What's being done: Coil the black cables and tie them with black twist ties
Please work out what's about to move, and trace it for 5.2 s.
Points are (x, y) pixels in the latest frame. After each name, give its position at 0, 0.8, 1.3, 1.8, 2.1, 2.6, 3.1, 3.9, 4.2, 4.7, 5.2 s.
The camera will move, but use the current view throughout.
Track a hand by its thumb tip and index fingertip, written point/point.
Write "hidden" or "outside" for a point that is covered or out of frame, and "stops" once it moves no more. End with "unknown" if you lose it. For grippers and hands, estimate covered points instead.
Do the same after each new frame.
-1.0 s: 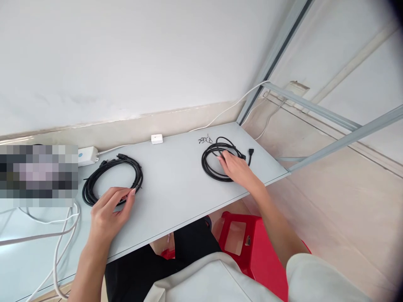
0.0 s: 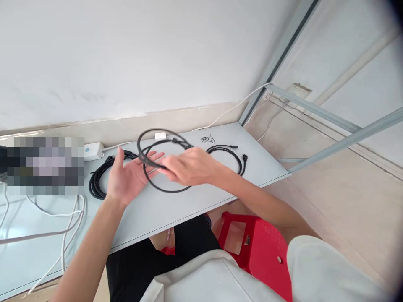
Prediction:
coiled black cable: (166, 161) (166, 168) (175, 172) (176, 175) (176, 174) (176, 173) (176, 173) (177, 173) (176, 173) (176, 173) (179, 171)
black twist tie: hidden hidden hidden hidden hidden hidden hidden (198, 130) (173, 149) (161, 155) (154, 150)
left hand: (126, 148)/(157, 154) (159, 156)/(157, 149) (165, 164)/(166, 153) (163, 167)/(168, 156) (163, 164)/(166, 158) (157, 158)/(159, 154) (164, 165)/(165, 161) (163, 166)/(165, 164) (165, 160)/(164, 156) (159, 159)/(159, 161) (155, 155)/(157, 159)
right hand: (160, 171)/(169, 167) (172, 152)/(179, 144) (176, 158)/(181, 158) (176, 164)/(178, 160) (176, 158)/(176, 158) (180, 148)/(179, 146) (204, 141)/(203, 141) (197, 121)/(197, 126) (176, 141)/(175, 144) (183, 162)/(189, 155) (186, 156)/(189, 153)

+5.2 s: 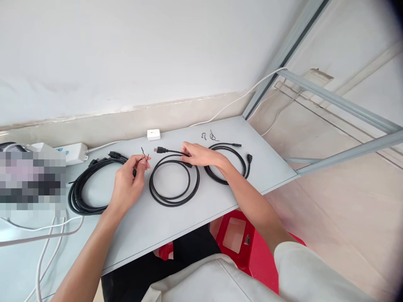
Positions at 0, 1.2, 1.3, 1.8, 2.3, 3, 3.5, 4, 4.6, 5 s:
coiled black cable: (174, 180) (167, 168) (167, 168) (165, 168) (168, 173) (169, 172) (170, 171) (172, 178) stops
black twist tie: (144, 154) (126, 139) (121, 141) (127, 140) (138, 143) (129, 146) (147, 147) (158, 153) (156, 149) (164, 147)
left hand: (145, 161)/(148, 164) (131, 145)/(136, 153) (128, 145)/(134, 152) (132, 145)/(139, 151) (145, 147)/(151, 151) (138, 148)/(144, 152) (152, 152)/(156, 155) (159, 159)/(164, 160) (163, 154)/(165, 154) (165, 156)/(165, 157)
right hand: (183, 158)/(186, 155) (168, 144)/(168, 147) (167, 149)/(167, 149) (167, 150)/(165, 147) (171, 153)/(181, 155) (165, 155)/(176, 153) (165, 160)/(173, 153) (167, 161)/(174, 158) (162, 153)/(161, 151) (166, 146)/(169, 150)

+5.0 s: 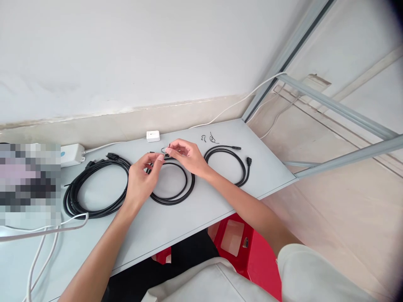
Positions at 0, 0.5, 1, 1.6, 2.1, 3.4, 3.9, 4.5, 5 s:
coiled black cable: (171, 180) (167, 173) (154, 157) (160, 162) (152, 161) (156, 174) (159, 176) stops
black twist tie: (164, 150) (173, 142) (175, 154) (171, 158) (162, 159) (170, 167) (174, 167) (179, 169) (180, 171)
left hand: (164, 158)/(164, 160) (183, 187)/(181, 188) (166, 160)/(162, 154) (167, 157)/(164, 162) (154, 153)/(153, 160) (173, 164)/(172, 169) (174, 168)/(174, 167) (188, 178)/(181, 171) (184, 174)/(181, 175)
right hand: (166, 148)/(169, 152) (173, 145)/(178, 148) (175, 155)/(182, 156) (168, 164)/(173, 163) (165, 160)/(173, 158) (172, 173)/(175, 174) (177, 173)/(181, 174) (182, 171)/(184, 170) (182, 175)/(185, 171)

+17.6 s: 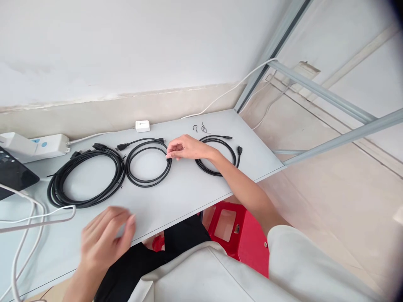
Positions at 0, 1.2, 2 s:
left hand: (139, 210)/(143, 209) (168, 168)/(166, 169) (169, 170)/(167, 165)

